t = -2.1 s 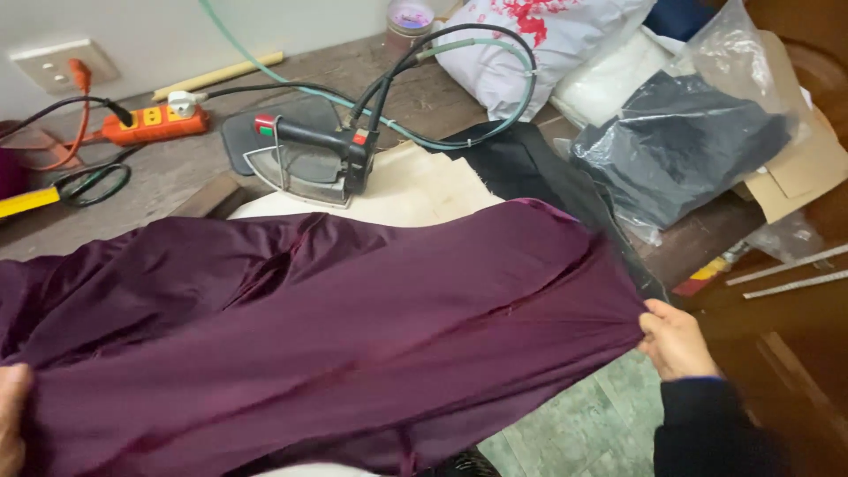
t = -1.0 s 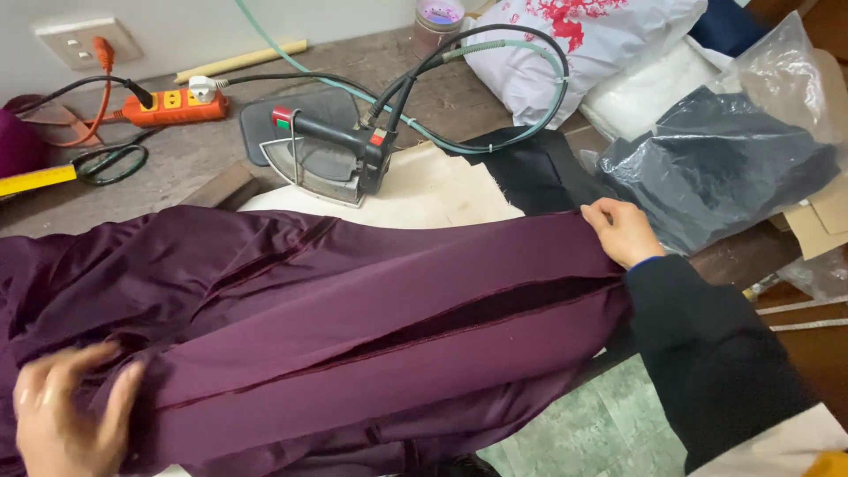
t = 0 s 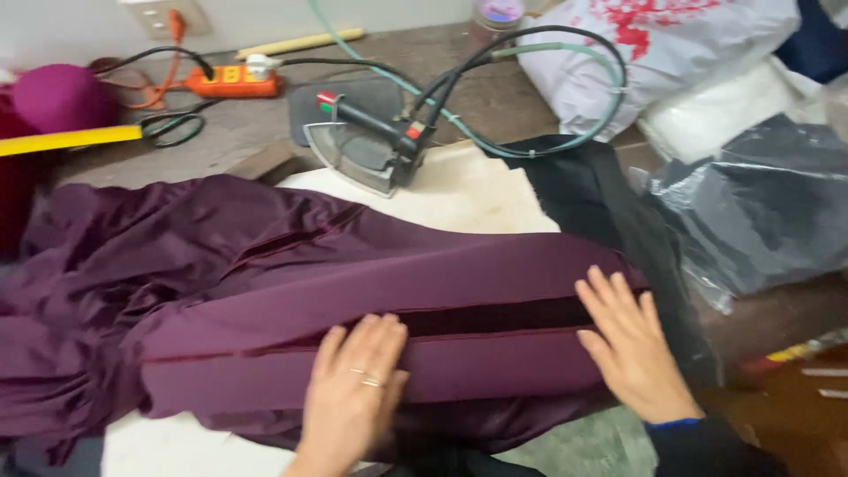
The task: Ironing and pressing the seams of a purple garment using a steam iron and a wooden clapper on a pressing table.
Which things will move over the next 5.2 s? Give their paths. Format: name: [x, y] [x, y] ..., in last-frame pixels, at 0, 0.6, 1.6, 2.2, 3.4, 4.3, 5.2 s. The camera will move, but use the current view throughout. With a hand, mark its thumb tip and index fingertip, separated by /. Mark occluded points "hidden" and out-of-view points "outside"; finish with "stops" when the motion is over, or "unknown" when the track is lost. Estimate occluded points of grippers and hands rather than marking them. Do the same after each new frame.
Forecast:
purple garment: [311, 311] [289, 332] [283, 330] [305, 306] stops
steam iron: [363, 140] [363, 140] [363, 140] [363, 140] [353, 147] [706, 338] [497, 354]
left hand: [398, 373]/[401, 332] [182, 360]/[169, 338] [130, 338]/[126, 351] [263, 369]/[260, 331] [215, 330]/[231, 344] [271, 344]/[272, 324] [244, 380]/[235, 347]
right hand: [582, 335]/[576, 286] [584, 332]/[580, 282] [581, 332]/[576, 282] [592, 339]/[587, 290] [332, 120]/[365, 106] [732, 322]/[731, 311] [498, 356]/[550, 344]

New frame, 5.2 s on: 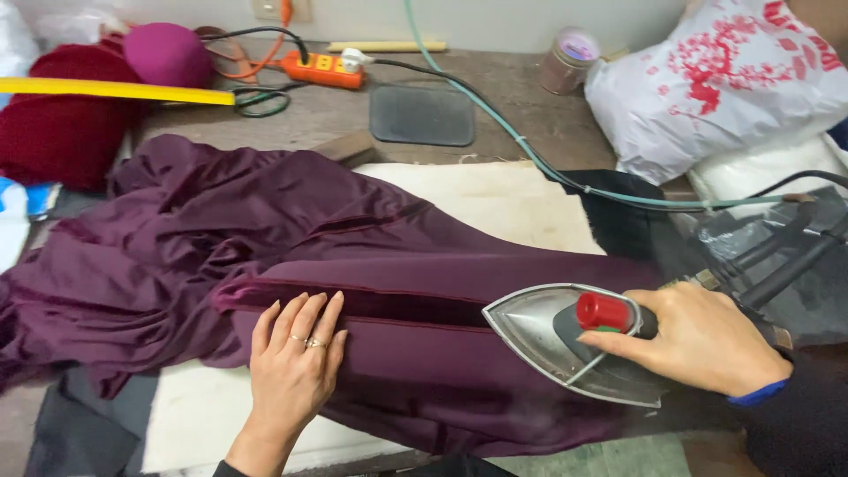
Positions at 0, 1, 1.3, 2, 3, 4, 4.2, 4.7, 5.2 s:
steam iron: [586, 339] [258, 311] [247, 321] [670, 353] [484, 153] [458, 141] stops
wooden clapper: [343, 150] [343, 150] [343, 150] [343, 150] [343, 150] [343, 150] [343, 150] [334, 159] [404, 72]
left hand: [343, 327]/[340, 296] [159, 323]/[180, 291] [93, 358]/[112, 326] [239, 307]/[235, 275] [278, 302]/[235, 269] [294, 166]/[302, 164] [300, 155]/[305, 160] [313, 172]/[309, 164] [387, 129]/[411, 34]
right hand: [584, 342]/[629, 340] [199, 301]/[289, 275] [186, 319]/[274, 280] [683, 338]/[698, 330] [468, 123]/[497, 141] [500, 321]/[484, 290] [545, 348]/[540, 317] [613, 396]/[602, 376] [555, 272]/[588, 215]

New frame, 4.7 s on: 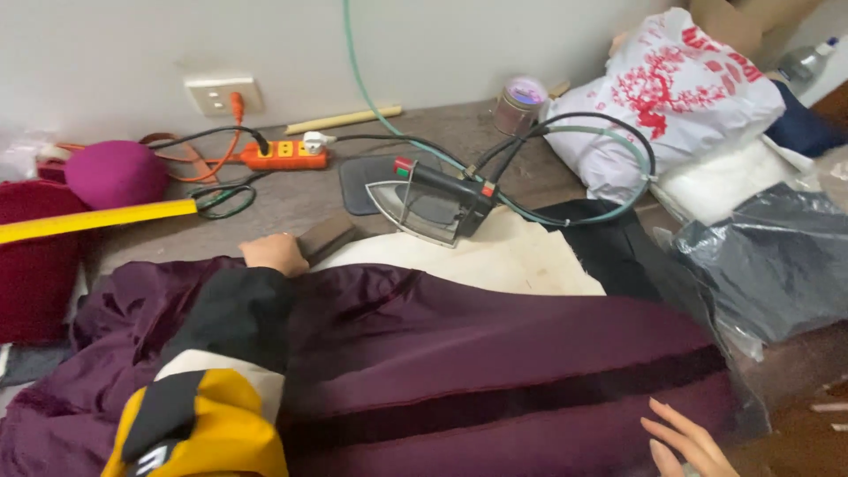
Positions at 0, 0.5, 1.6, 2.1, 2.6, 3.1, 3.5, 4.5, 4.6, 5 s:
purple garment: [351, 378] [351, 378] [351, 378] [351, 378] [351, 378] [351, 378] [351, 378] [363, 390] [368, 398] [378, 397]
wooden clapper: [318, 242] [399, 185] [475, 417] [712, 376] [619, 390] [481, 467] outside outside stops
left hand: [300, 263]/[293, 253] [396, 249]/[405, 155] [395, 397]/[417, 371] [478, 408]/[466, 348] [455, 404]/[447, 355] outside/[441, 425] outside outside outside outside
right hand: [657, 445]/[640, 424] [598, 367]/[623, 313] [463, 453]/[466, 396] [713, 405]/[696, 353] [611, 424]/[593, 369] outside outside [405, 377]/[410, 377] [420, 367]/[422, 364] [549, 353]/[538, 345]

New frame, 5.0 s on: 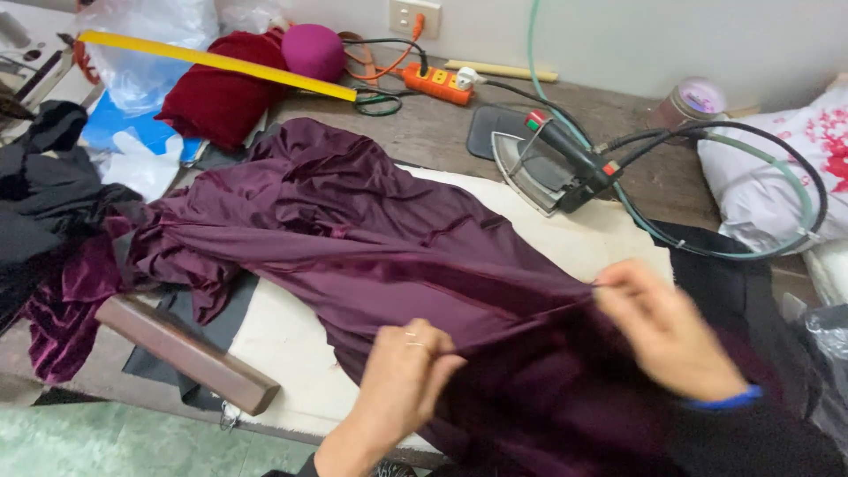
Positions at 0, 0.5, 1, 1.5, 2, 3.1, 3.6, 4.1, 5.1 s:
purple garment: [431, 291] [468, 314] [454, 320] [453, 319] [464, 322] [449, 340] [445, 334] [449, 337] [439, 333]
left hand: [461, 356]/[447, 354] outside [346, 262]/[345, 251] [357, 284]/[349, 254] [281, 250]/[280, 260] [330, 251]/[319, 256] [329, 249]/[319, 254] [328, 247]/[316, 252] [332, 237]/[320, 239]
right hand: [602, 297]/[594, 290] outside [773, 375]/[783, 368] [815, 422]/[824, 430] [833, 465]/outside [808, 376]/[825, 376] outside/[681, 467] outside [776, 367]/[783, 360]

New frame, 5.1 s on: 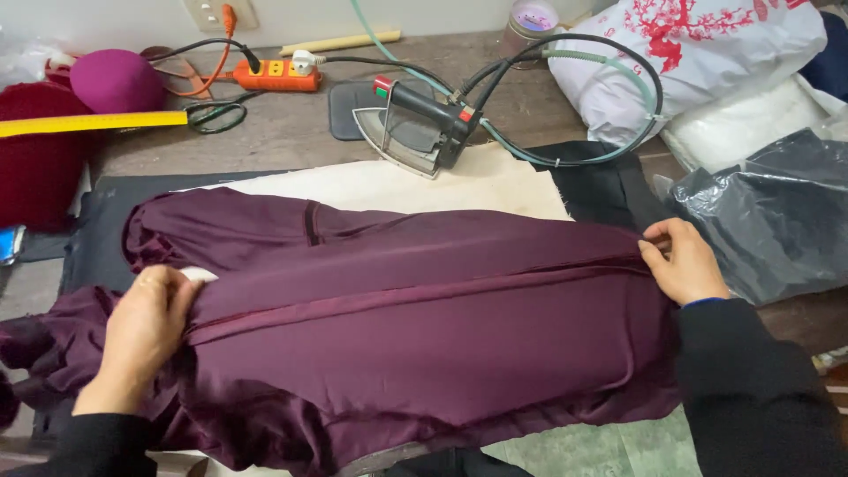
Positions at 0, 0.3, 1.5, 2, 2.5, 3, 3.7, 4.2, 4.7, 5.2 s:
purple garment: [371, 325] [369, 321] [365, 323] [351, 322] stops
steam iron: [415, 126] [415, 126] [415, 126] [415, 126] [403, 118] [403, 128] [625, 282] [540, 303] [351, 324] [189, 353]
left hand: [191, 282]/[179, 289] [317, 313]/[306, 281] [279, 341]/[296, 317] [220, 360]/[227, 322] [288, 355]/[300, 330] [287, 346]/[294, 318] [200, 365]/[211, 332] [170, 363]/[177, 338] [137, 388]/[134, 354] [89, 437]/outside
right hand: [645, 245]/[650, 237] [595, 281]/[589, 240] [603, 283]/[598, 244] [598, 282]/[589, 244] [435, 109]/[438, 85] [379, 105]/[414, 114] [659, 264]/[650, 251] [550, 302]/[583, 300] [314, 329]/[385, 311] [71, 373]/[184, 320]

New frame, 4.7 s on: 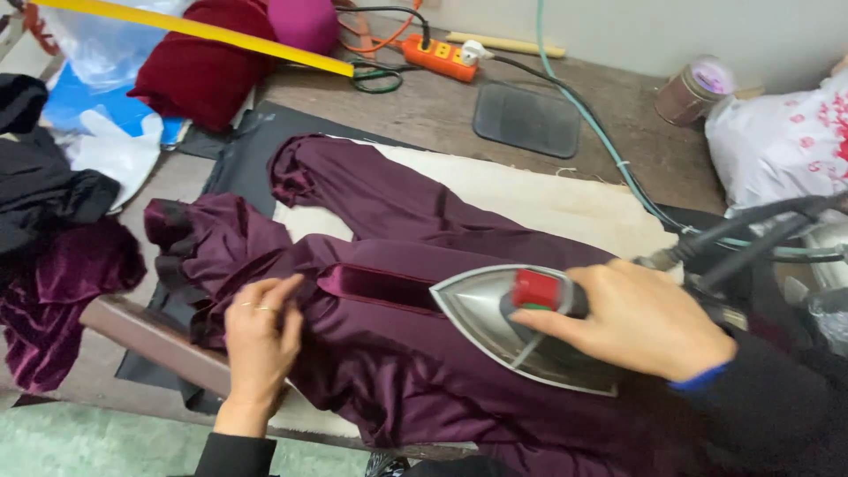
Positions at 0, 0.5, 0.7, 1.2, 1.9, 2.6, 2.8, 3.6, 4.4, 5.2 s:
steam iron: [530, 325] [384, 297] [429, 307] [686, 367] [808, 316] [558, 148] [555, 143] [563, 143] stops
wooden clapper: [172, 348] [184, 357] [184, 361] [143, 358] [494, 303] [562, 311] [578, 313] [652, 367] [392, 286] [118, 377]
left hand: [290, 305]/[299, 275] [216, 329]/[123, 337] [221, 333]/[109, 340] [160, 352]/[119, 337] [549, 333]/[567, 273] unknown
right hand: [514, 319]/[580, 327] [315, 281]/[396, 267] [374, 292]/[453, 280] [681, 342]/[732, 361] [816, 253]/outside [548, 123]/[563, 134] [564, 118]/[572, 118] [842, 411]/[816, 400] [772, 343]/[751, 343] [517, 304]/[520, 286]

